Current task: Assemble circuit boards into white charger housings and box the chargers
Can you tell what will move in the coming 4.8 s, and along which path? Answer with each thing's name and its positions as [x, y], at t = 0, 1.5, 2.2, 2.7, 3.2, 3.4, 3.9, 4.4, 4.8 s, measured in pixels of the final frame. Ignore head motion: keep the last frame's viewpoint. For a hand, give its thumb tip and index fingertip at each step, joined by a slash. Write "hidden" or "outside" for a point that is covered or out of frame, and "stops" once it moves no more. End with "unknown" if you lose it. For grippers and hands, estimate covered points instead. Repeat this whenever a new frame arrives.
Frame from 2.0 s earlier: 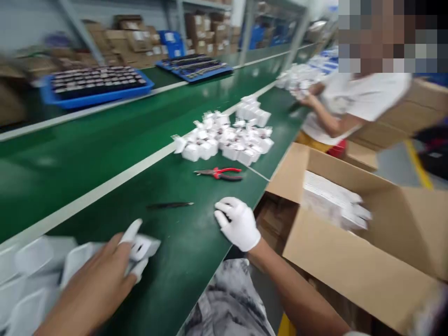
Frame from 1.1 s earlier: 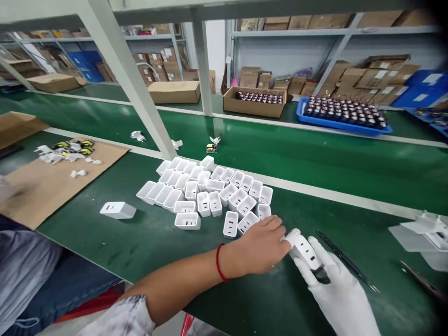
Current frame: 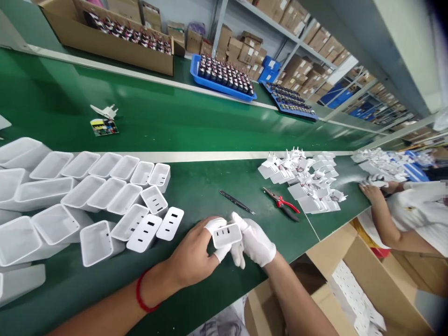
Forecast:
white charger housing: [227, 235] [213, 219] [222, 226] [220, 226] [218, 226] [219, 226] [222, 221] [260, 220] [250, 232]
circuit board with white plug: [105, 123] [168, 130] [234, 210] [223, 211] [221, 211] [220, 209] [225, 208] [278, 212] [262, 227]
left hand: [221, 241]/[227, 223] [215, 240]/[212, 203] [217, 232]/[218, 208] [216, 235]/[220, 209] [214, 235]/[220, 208] stops
right hand: [232, 212]/[225, 240] [191, 134]/[190, 130] [230, 241]/[258, 194] [226, 239]/[251, 194] [226, 238]/[247, 194] [226, 239]/[245, 194] [220, 236]/[226, 211] [250, 234]/[264, 211] [247, 245]/[248, 227]

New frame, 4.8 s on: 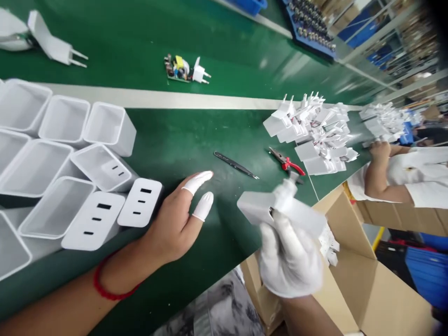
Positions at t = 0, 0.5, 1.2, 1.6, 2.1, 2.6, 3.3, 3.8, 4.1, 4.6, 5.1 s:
white charger housing: [258, 208] [237, 202] [244, 202] [293, 181] [324, 179] [320, 177] hidden hidden hidden hidden hidden
circuit board with white plug: [280, 204] [238, 196] [242, 196] [292, 164] [342, 178] [346, 160] hidden hidden hidden hidden hidden
white charger housing: [140, 203] [140, 203] [140, 203] [140, 203] [140, 203] [137, 201] [183, 212] [213, 220] [217, 211] [214, 202] [209, 203]
circuit board with white plug: [25, 34] [25, 34] [25, 34] [25, 34] [25, 34] [25, 34] [179, 40] hidden hidden [276, 210] [295, 210]
left hand: [208, 198]/[211, 175] [211, 200]/[212, 179] [212, 201]/[211, 179] [212, 200]/[211, 179] [211, 202]/[214, 182] [186, 245]/[185, 238] [159, 202]/[167, 209] [206, 233]/[211, 212] [213, 225]/[217, 183] [210, 216]/[222, 191] [184, 218]/[198, 212]
right hand: [248, 218]/[256, 203] [252, 203]/[250, 183] [244, 212]/[257, 179] [293, 174]/[288, 166] [321, 178]/[328, 174] [329, 168]/[344, 158] [199, 75]/[206, 61] [295, 125]/[269, 86] [310, 200]/[306, 140] [269, 224]/[282, 180] [279, 218]/[305, 181]

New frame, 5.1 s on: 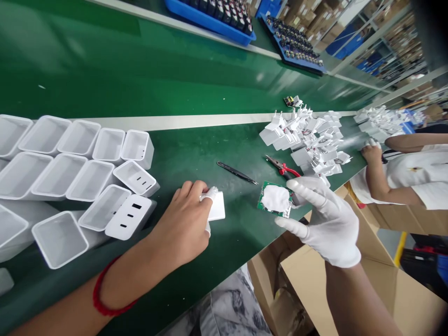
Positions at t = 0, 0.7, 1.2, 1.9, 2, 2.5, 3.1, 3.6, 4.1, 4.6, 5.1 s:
white charger housing: [216, 206] [217, 203] [217, 205] [218, 203] [218, 203] [217, 204] [218, 205] [217, 206] [220, 204] [223, 202] [227, 197]
circuit board with white plug: [275, 199] [229, 203] [218, 199] [223, 192] [222, 192] [219, 194] [220, 192] [216, 196] [220, 200] [223, 204] [232, 198]
left hand: [194, 220]/[206, 214] [213, 213]/[216, 194] [210, 213]/[217, 194] [206, 211]/[217, 196] [207, 211]/[217, 196] [210, 212]/[217, 194] [210, 211]/[218, 192] [217, 216]/[213, 210] [205, 207]/[211, 189] [201, 204]/[210, 190] [200, 205]/[211, 193]
right hand: [276, 216]/[291, 182] [240, 215]/[240, 191] [231, 210]/[228, 193] [229, 206]/[228, 191] [229, 206]/[228, 191] [228, 208]/[229, 194] [227, 227]/[231, 202] [227, 217]/[229, 204] unknown

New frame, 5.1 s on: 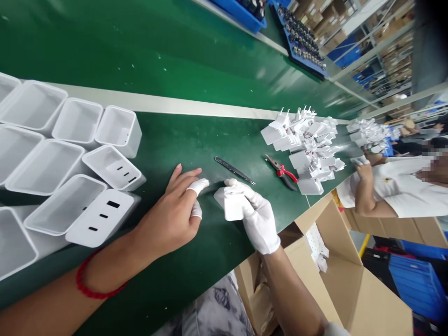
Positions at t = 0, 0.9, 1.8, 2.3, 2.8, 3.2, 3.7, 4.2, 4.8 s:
white charger housing: [224, 198] [262, 191] [365, 193] [310, 187] hidden hidden hidden hidden hidden
circuit board with white plug: [234, 203] [272, 175] [397, 195] [326, 185] hidden hidden hidden hidden hidden
white charger housing: [118, 130] [118, 130] [118, 130] [118, 130] [118, 130] [130, 142] [222, 227] [220, 226] [216, 228]
black tweezers: [234, 170] [234, 170] [234, 170] [234, 170] [234, 170] [234, 170] [234, 170] [234, 170] [241, 162]
left hand: [192, 204]/[205, 191] [194, 202]/[208, 190] [195, 200]/[203, 195] [189, 206]/[205, 199] [173, 202]/[177, 186] [116, 170]/[122, 167] [193, 242]/[201, 242] [218, 248]/[216, 227] [214, 254]/[222, 217]
right hand: [237, 197]/[231, 183] [268, 184]/[252, 178] [370, 189]/[379, 190] [324, 181]/[327, 180] unknown

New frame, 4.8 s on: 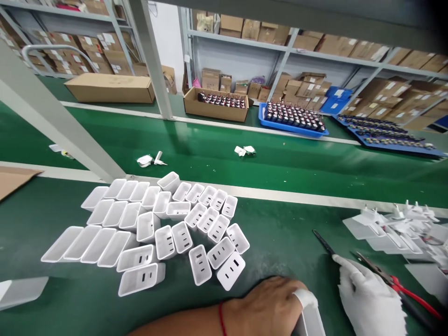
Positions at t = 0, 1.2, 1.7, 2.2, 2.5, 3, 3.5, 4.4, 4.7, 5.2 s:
white charger housing: [310, 317] [307, 293] [305, 296] [304, 299] [304, 305] [305, 291] [304, 289] [298, 286] stops
circuit board with white plug: [246, 150] [246, 150] [258, 164] [277, 183] [360, 245] [386, 295] [334, 283] [314, 281] stops
black tweezers: [328, 248] hidden hidden hidden hidden [341, 246] stops
left hand: outside/[315, 306] [304, 306]/[316, 291] unknown
right hand: [345, 272]/[335, 258] [256, 172]/[257, 158] unknown

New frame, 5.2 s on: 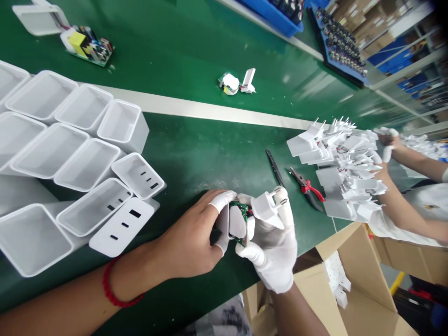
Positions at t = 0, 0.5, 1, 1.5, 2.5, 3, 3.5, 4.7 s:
white charger housing: [226, 220] [226, 221] [230, 225] [243, 214] [260, 229] [262, 228] [269, 233] [320, 223]
circuit board with white plug: [242, 220] [240, 220] [243, 214] [253, 207] [266, 223] [268, 221] [271, 225] [344, 212]
left hand: [223, 228]/[236, 196] [223, 227]/[238, 196] [224, 229]/[242, 200] [219, 224]/[240, 198] [222, 215]/[232, 198] [224, 216]/[235, 202] stops
right hand: [236, 251]/[278, 192] [236, 247]/[278, 192] [225, 240]/[245, 218] [232, 228]/[237, 202] [269, 241]/[287, 220] [270, 227]/[268, 202] unknown

